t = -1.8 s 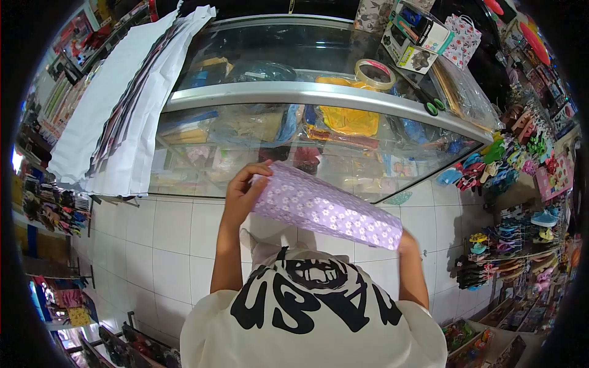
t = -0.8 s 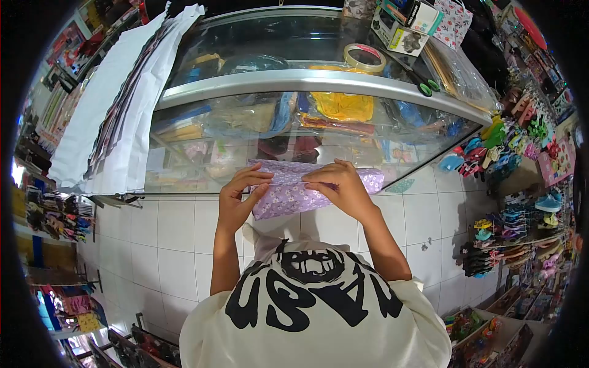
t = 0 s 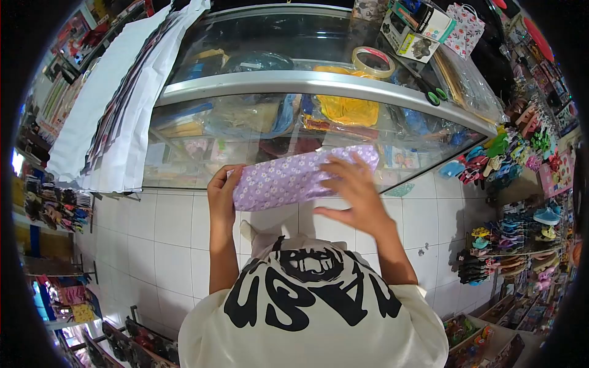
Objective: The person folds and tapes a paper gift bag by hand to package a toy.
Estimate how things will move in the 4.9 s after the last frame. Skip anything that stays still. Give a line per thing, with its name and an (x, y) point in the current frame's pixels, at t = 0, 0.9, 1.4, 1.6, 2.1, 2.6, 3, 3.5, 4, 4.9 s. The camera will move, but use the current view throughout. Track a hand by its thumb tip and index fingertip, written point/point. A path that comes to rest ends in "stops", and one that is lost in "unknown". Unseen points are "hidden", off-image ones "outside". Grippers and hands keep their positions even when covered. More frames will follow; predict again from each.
purple floral paper gift bag: (304, 177) (315, 189) (318, 186) (321, 184) (315, 191) (303, 195) (275, 190) (251, 189) (230, 212) (277, 202)
left hand: (239, 169)/(244, 166) (273, 203)/(269, 192) (274, 192)/(270, 181) (270, 187)/(263, 171) (273, 189)/(275, 175) (267, 196)/(264, 189) (242, 188)/(242, 177) (228, 188)/(227, 180) (213, 204)/(214, 195) (271, 197)/(273, 192)
right hand: (319, 209)/(319, 182) (292, 200)/(281, 186) (296, 193)/(286, 181) (299, 191)/(286, 179) (293, 201)/(278, 189) (284, 204)/(281, 184) (279, 199)/(274, 179) (256, 197)/(258, 177) (244, 209)/(248, 193) (312, 218)/(308, 187)

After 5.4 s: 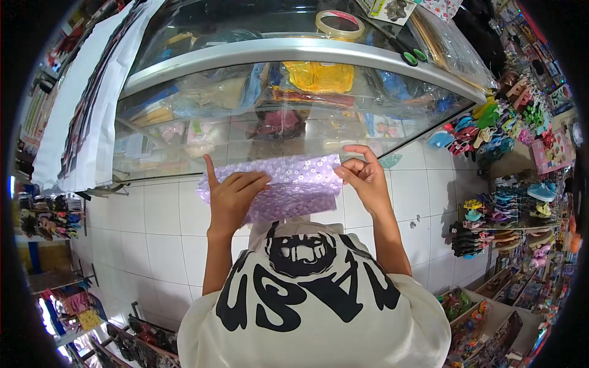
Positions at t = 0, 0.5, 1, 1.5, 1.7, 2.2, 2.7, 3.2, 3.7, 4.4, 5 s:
purple floral paper gift bag: (276, 188) (296, 190) (304, 198) (307, 202) (311, 197) (315, 188) (299, 198) (305, 188) (309, 204) (311, 213) (313, 209)
left hand: (265, 185)/(269, 177) (302, 189)/(301, 173) (319, 197)/(321, 188) (315, 224)/(318, 197) (316, 221)/(317, 195) (308, 216)/(305, 184) (298, 220)/(304, 200) (296, 214)/(293, 191) (301, 210)/(304, 194) (298, 206)/(299, 194) (312, 218)/(308, 192)
right hand: (338, 173)/(343, 146) (327, 191)/(326, 178) (338, 198)/(342, 186) (347, 218)/(349, 198) (350, 213)/(354, 183) (345, 218)/(353, 182) (344, 216)/(340, 192) (339, 210)/(343, 199) (331, 205)/(325, 167) (344, 208)/(323, 200) (333, 212)/(321, 201)

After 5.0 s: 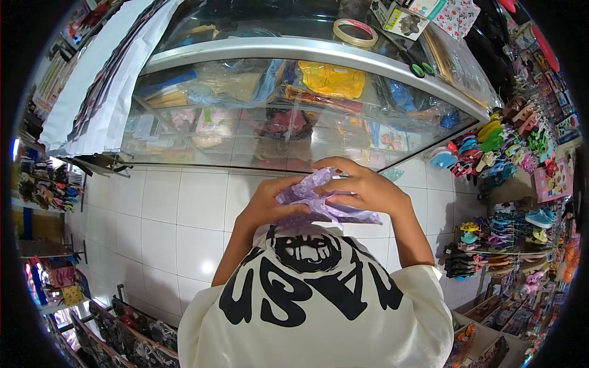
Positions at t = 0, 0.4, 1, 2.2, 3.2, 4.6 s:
purple floral paper gift bag: (311, 201) (311, 204) (308, 205) (299, 176) (268, 145) (246, 130)
left hand: (309, 210)/(308, 185) (309, 199)/(307, 193) (306, 193)/(306, 183) (293, 183)/(290, 176) (236, 145)/(238, 140) (221, 123)/(229, 105)
right hand: (330, 205)/(320, 193) (334, 194)/(327, 182) (324, 180)/(322, 171) (337, 178)/(340, 164) (260, 142)/(258, 132) (243, 128)/(246, 119)

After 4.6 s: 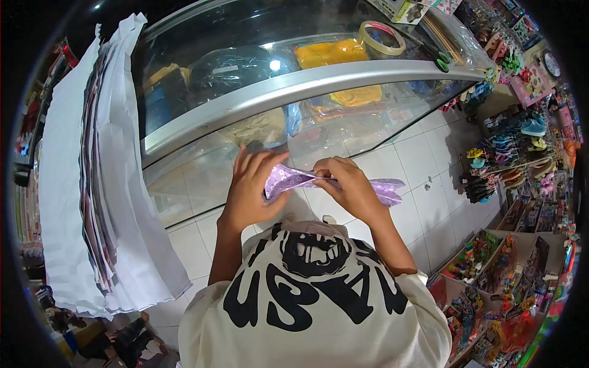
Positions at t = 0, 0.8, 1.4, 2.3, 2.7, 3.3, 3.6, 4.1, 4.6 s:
purple floral paper gift bag: (327, 185) (328, 184) (332, 175) (307, 192) (326, 175) (370, 38) outside (247, 9) (252, 7)
left hand: (290, 187)/(290, 164) (294, 181)/(294, 174) (294, 185)/(277, 140) (263, 183)/(253, 175) (284, 172)/(272, 166) (374, 90)/outside (225, 26)/outside (226, 79)/(185, 43) (240, 61)/(192, 29)
right hand: (318, 182)/(318, 172) (313, 184)/(314, 178) (330, 176)/(335, 171) (301, 196)/(303, 191) (321, 183)/(321, 177) (432, 50)/(424, 33) outside (245, 61)/(230, 35) (249, 64)/(224, 43)

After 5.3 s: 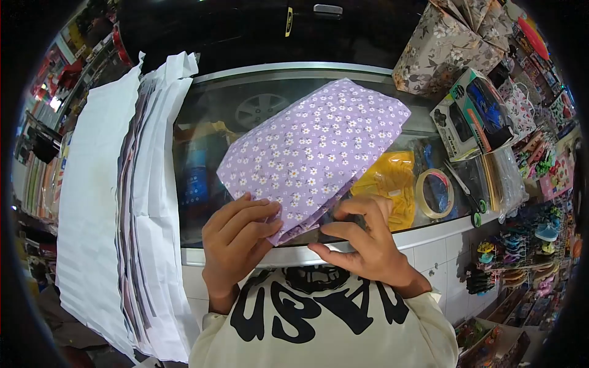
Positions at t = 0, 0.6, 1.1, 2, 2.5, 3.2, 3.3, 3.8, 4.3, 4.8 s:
purple floral paper gift bag: (311, 156) (317, 155) (326, 158) (331, 151) (327, 157) (340, 187) (344, 194) (387, 304) (407, 333) (399, 328)
left hand: (274, 236)/(274, 229) (294, 237)/(305, 224) (312, 235)/(318, 217) (315, 231)/(328, 219) (313, 233)/(327, 220) (285, 242)/(294, 228) (297, 265)/(288, 245) (326, 362)/(253, 313) (366, 361)/(401, 338) (361, 345)/(370, 329)
right hand: (320, 251)/(325, 230) (331, 233)/(334, 224) (343, 228)/(353, 220) (342, 224)/(341, 212) (338, 234)/(338, 216) (364, 272)/(387, 233) (372, 264)/(394, 229) (411, 306)/(450, 280) (439, 311)/(452, 293) (436, 314)/(451, 304)

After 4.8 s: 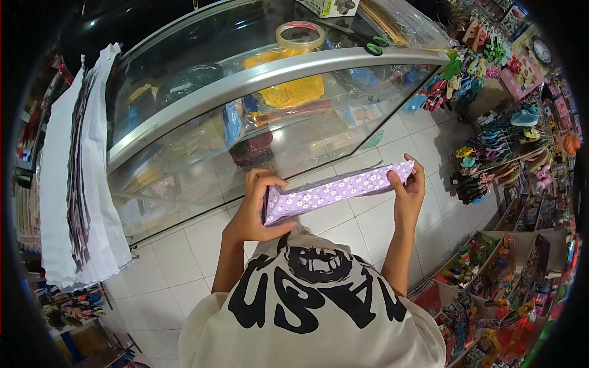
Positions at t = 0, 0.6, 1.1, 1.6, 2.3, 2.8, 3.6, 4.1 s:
purple floral paper gift bag: (336, 191) (329, 193) (337, 207) (348, 223) (364, 233) (369, 240) (363, 244) (366, 237)
left hand: (291, 223)/(283, 187) (271, 215)/(260, 190) (275, 230)/(273, 218) (273, 229)/(285, 205) (309, 232)/(308, 184) (329, 223)/(325, 176) (326, 216)/(325, 185) (325, 222)/(318, 187)
right hand: (388, 172)/(405, 156) (404, 187)/(402, 186) (385, 198)/(389, 190) (372, 223)/(362, 203) (327, 222)/(320, 194) (302, 211)/(300, 185) (359, 254)/(350, 234) (372, 268)/(363, 251)

